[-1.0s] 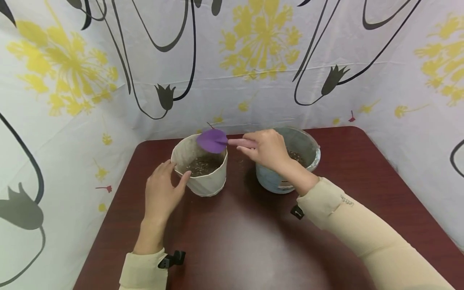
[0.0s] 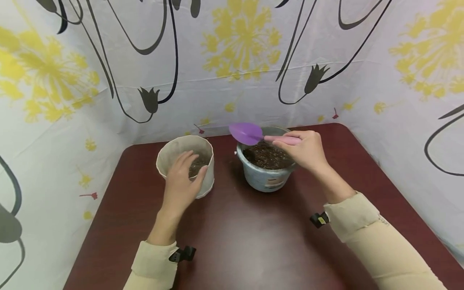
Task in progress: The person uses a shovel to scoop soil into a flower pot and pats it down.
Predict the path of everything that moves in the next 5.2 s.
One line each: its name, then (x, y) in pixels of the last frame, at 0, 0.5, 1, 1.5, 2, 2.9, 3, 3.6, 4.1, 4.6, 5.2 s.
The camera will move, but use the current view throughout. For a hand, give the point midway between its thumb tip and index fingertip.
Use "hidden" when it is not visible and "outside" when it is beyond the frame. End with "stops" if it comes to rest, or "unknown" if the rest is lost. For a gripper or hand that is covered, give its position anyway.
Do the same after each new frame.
purple hand shovel with pink handle: (260, 137) (277, 145) (274, 153) (280, 144) (283, 144) (282, 156) (282, 156) (278, 156) (279, 153) (286, 151) (283, 144)
left hand: (207, 161) (246, 159) (250, 159) (250, 159) (250, 159) (250, 156) (250, 157) (251, 157) (251, 157) (251, 157) (246, 153)
right hand: (280, 139) (297, 147) (294, 153) (295, 145) (301, 144) (299, 156) (298, 158) (290, 159) (292, 153) (302, 151) (300, 145)

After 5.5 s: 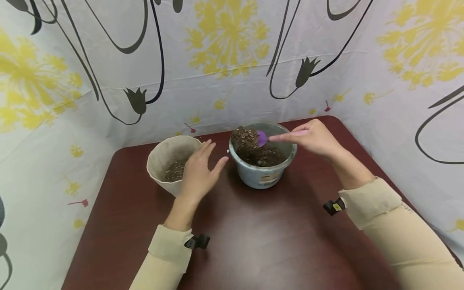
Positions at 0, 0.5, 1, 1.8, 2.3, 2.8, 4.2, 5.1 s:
purple hand shovel with pink handle: (266, 139) (245, 137) (216, 142) (197, 143) (217, 138) (250, 129) (280, 151) (277, 150)
left hand: (225, 150) (200, 153) (171, 161) (161, 171) (171, 167) (199, 159) (244, 156) (244, 156)
right hand: (282, 138) (264, 139) (233, 140) (221, 147) (237, 140) (270, 133) (294, 147) (291, 150)

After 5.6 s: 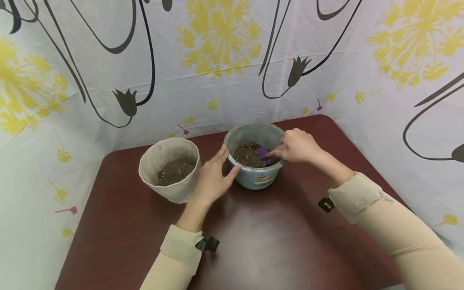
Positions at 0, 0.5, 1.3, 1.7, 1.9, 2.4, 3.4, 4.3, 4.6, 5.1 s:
purple hand shovel with pink handle: (267, 155) (265, 155) (268, 148) (275, 147) (277, 146) (275, 145) (244, 138) (196, 148) (188, 151) (189, 145)
left hand: (239, 157) (239, 157) (239, 157) (239, 157) (239, 158) (239, 157) (201, 156) (157, 178) stops
right hand: (281, 156) (281, 157) (283, 149) (290, 145) (292, 145) (290, 142) (262, 137) (214, 150) (211, 153) (213, 149)

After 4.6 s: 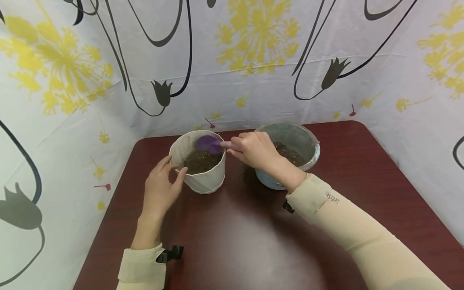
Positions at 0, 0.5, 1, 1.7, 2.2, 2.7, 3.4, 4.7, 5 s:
purple hand shovel with pink handle: (218, 144) (219, 139) (243, 129) (274, 129) (301, 129) (288, 149) (303, 142) (294, 156) (291, 155)
left hand: (186, 169) (186, 168) (204, 159) (248, 156) (267, 154) stops
right hand: (239, 149) (243, 145) (261, 133) (295, 133) (318, 132) (309, 152) (322, 143) (311, 156) (309, 157)

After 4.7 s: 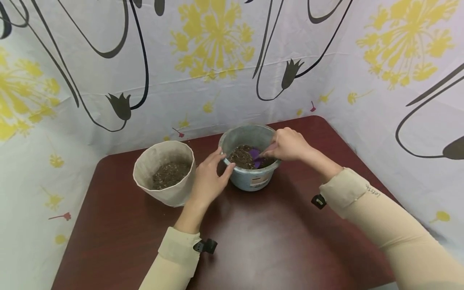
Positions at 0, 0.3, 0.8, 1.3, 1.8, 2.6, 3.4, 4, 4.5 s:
purple hand shovel with pink handle: (260, 156) (257, 156) (258, 154) (266, 149) (270, 147) (263, 142) (237, 140) (203, 145) (182, 150)
right hand: (276, 155) (274, 156) (274, 156) (287, 152) (285, 147) (281, 145) (257, 142) (221, 145) (202, 153)

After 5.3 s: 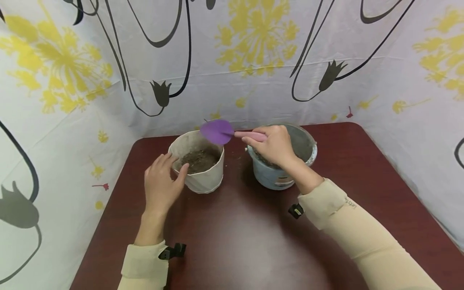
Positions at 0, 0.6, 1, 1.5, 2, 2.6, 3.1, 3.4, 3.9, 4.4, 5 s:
purple hand shovel with pink handle: (231, 134) (263, 124) (286, 127) (296, 143) (284, 153) (303, 144) (299, 154) (298, 156) (290, 156) (290, 155) (300, 151)
left hand: (187, 162) (213, 155) (240, 153) (266, 153) (266, 151) (266, 151) (265, 151) (265, 152) (265, 153) (265, 154) (265, 157)
right hand: (249, 137) (282, 128) (306, 131) (314, 145) (301, 154) (322, 141) (316, 153) (310, 158) (304, 159) (306, 159) (319, 155)

